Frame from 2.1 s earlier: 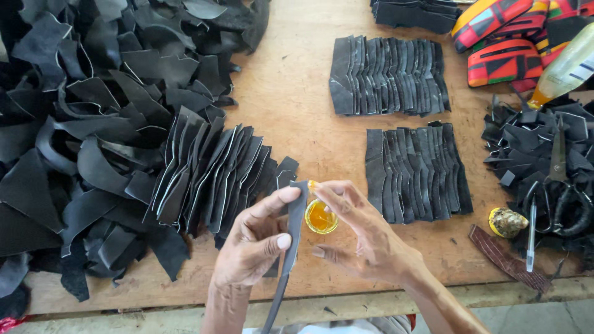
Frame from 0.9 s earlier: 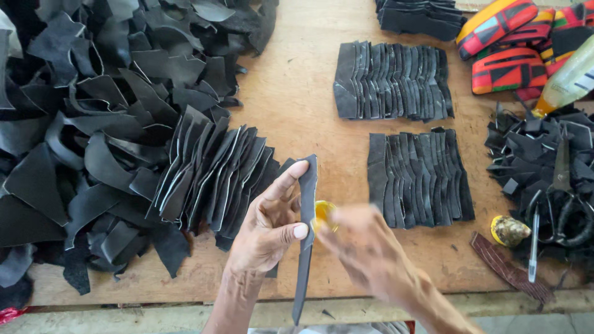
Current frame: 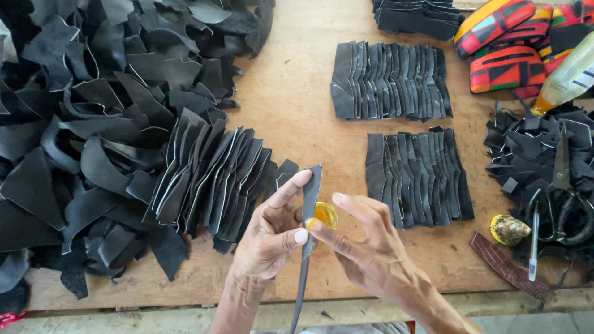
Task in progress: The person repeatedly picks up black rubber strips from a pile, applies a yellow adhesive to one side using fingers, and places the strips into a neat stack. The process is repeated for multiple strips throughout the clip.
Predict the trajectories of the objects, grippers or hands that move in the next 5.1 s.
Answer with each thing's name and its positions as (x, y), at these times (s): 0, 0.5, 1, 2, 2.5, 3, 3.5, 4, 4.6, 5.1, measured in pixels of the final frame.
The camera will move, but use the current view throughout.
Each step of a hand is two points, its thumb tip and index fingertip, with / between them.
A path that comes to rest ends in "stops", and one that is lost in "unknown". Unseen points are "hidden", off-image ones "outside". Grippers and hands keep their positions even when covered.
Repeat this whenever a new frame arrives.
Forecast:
black rubber strip: (306, 246) (305, 245) (267, 209) (299, 221) (288, 197) (284, 187) (288, 191) (336, 251) (371, 172) (374, 181)
left hand: (307, 238)/(309, 175) (305, 238)/(306, 175) (267, 224)/(261, 191) (297, 236)/(297, 192) (293, 234)/(284, 173) (291, 222)/(277, 165) (296, 228)/(282, 174) (316, 243)/(335, 229) (360, 165)/(358, 150) (361, 176)/(353, 149)
right hand: (340, 232)/(315, 221) (324, 234)/(318, 197) (337, 254)/(326, 220) (317, 259)/(306, 208) (320, 276)/(306, 253) (321, 293)/(303, 273) (316, 281)/(300, 252) (364, 211)/(397, 155) (366, 225)/(406, 194) (366, 231)/(405, 202)

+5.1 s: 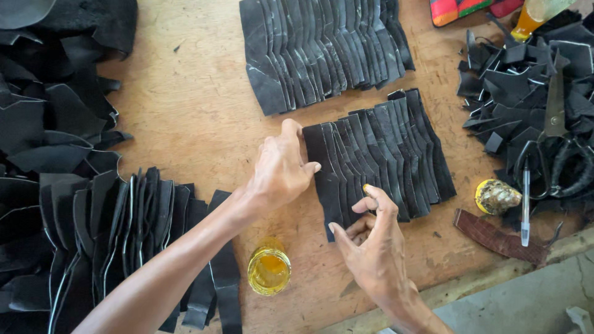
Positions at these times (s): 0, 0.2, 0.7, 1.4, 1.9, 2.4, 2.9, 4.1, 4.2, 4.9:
black rubber strip: (324, 183) (307, 192) stops
black rubber strip: (226, 274) (226, 274) (226, 274) (194, 301) outside outside outside outside outside outside
left hand: (314, 164)/(297, 133) (314, 162)/(295, 122) (236, 247)/(211, 222) (213, 253)/(205, 234) (231, 303)/(229, 253) (235, 304)/(233, 250) (230, 313)/(219, 242) (229, 316)/(211, 227) (223, 299)/(199, 217) (220, 276)/(188, 211)
right hand: (334, 229)/(371, 187) (333, 227)/(370, 187) (304, 309)/(281, 260) (306, 313)/(293, 278) outside/(251, 265) (278, 308)/(239, 310) (279, 306)/(236, 321) (270, 259)/(225, 268) (273, 285)/(226, 303) (282, 291)/(235, 317)

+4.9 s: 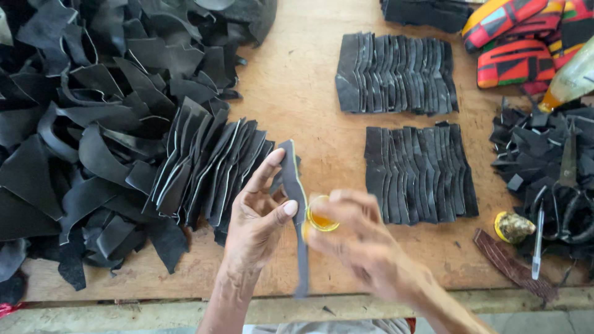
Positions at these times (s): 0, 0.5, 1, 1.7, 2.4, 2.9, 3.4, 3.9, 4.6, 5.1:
black rubber strip: (300, 218) (277, 203) (283, 190) (295, 175) (310, 185) (325, 236) (369, 166) (371, 182) (370, 167) (370, 167)
left hand: (294, 209)/(280, 159) (272, 210)/(267, 185) (283, 216)/(279, 184) (302, 225)/(288, 172) (313, 237)/(302, 172) (297, 267)/(321, 216) (352, 162)/(349, 155) (362, 167)/(355, 157) (295, 173)/(291, 165) (280, 195)/(271, 190)
right hand: (333, 239)/(307, 231) (329, 244)/(328, 215) (355, 257)/(362, 214) (325, 265)/(317, 235) (332, 218)/(323, 186) (360, 206)/(398, 145) (378, 222)/(417, 184) (366, 232)/(400, 204) (361, 247)/(360, 204) (329, 244)/(325, 214)

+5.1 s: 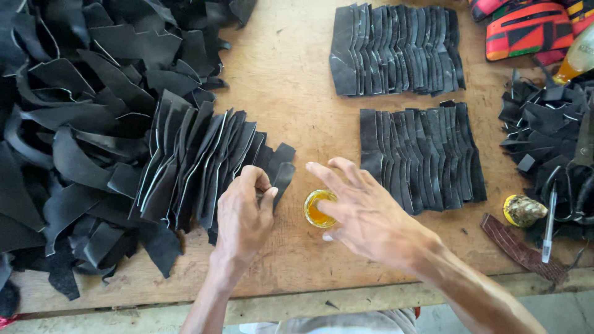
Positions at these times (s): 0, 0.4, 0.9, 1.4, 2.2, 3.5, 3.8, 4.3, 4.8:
wavy black rubber strip: (269, 190) (257, 199) (259, 244) (267, 254) (289, 226) (299, 230) (283, 214) (256, 199) (271, 199)
left hand: (274, 187)/(264, 183) (264, 201)/(266, 184) (266, 215)/(265, 182) (280, 223)/(281, 179) (287, 227)/(272, 157) (297, 236)/(284, 159) (281, 214)/(265, 159) (251, 215)/(244, 189) (268, 215)/(262, 182)
right hand: (328, 237)/(322, 206) (356, 261)/(355, 229) (308, 235)/(323, 179) (310, 243)/(294, 213) (319, 234)/(305, 210) (312, 213)/(303, 180) (328, 240)/(317, 208) (319, 229)/(319, 200) (349, 245)/(362, 194)

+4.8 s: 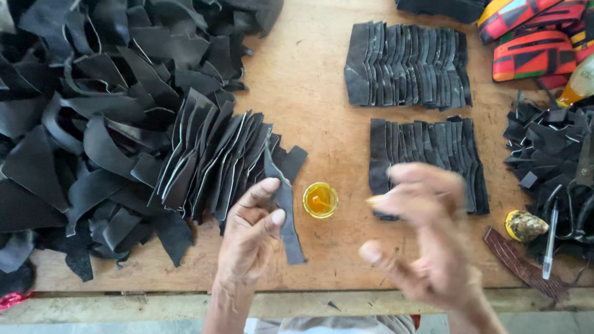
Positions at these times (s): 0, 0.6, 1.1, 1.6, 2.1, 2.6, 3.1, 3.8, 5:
wavy black rubber strip: (284, 199) (301, 200) (297, 186) (292, 179) (279, 180) (275, 185) (295, 197) (285, 181) (274, 183)
left hand: (280, 214)/(275, 183) (298, 224)/(293, 181) (302, 229)/(287, 167) (297, 222)/(282, 164) (281, 217)/(273, 173) (276, 220)/(268, 176) (295, 229)/(288, 174) (296, 228)/(272, 153) (275, 213)/(270, 175)
right hand: (360, 244)/(376, 195) (323, 259)/(317, 210) (327, 256)/(315, 239) (332, 237)/(327, 197) (327, 236)/(322, 188) (322, 236)/(324, 199) (316, 264)/(303, 200) (317, 269)/(307, 236) (346, 256)/(357, 221)

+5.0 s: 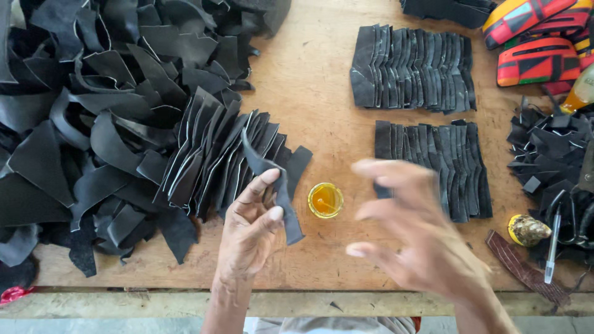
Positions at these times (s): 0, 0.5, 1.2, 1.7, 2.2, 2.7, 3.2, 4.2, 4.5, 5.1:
wavy black rubber strip: (279, 183) (297, 189) (289, 178) (294, 179) (301, 189) (356, 249) (376, 183) (381, 159) stops
flat black rubber strip: (297, 167) (297, 167) (297, 167) (297, 167) (297, 167) (297, 167) (297, 167) (297, 167) (297, 167) (286, 177)
left hand: (280, 213)/(276, 175) (298, 226)/(292, 175) (297, 224)/(279, 158) (299, 229)/(286, 162) (303, 246)/(298, 173) (301, 266)/(336, 238) (368, 157)/(358, 163) (300, 169)/(292, 161) (294, 200)/(282, 176) (278, 187)/(275, 168)
right hand: (351, 256)/(362, 222) (328, 276)/(316, 232) (324, 281)/(312, 254) (326, 264)/(313, 234) (329, 251)/(322, 241) (387, 225)/(415, 162) (370, 236)/(401, 203) (364, 248)/(360, 202) (346, 246)/(333, 207) (351, 242)/(338, 208)

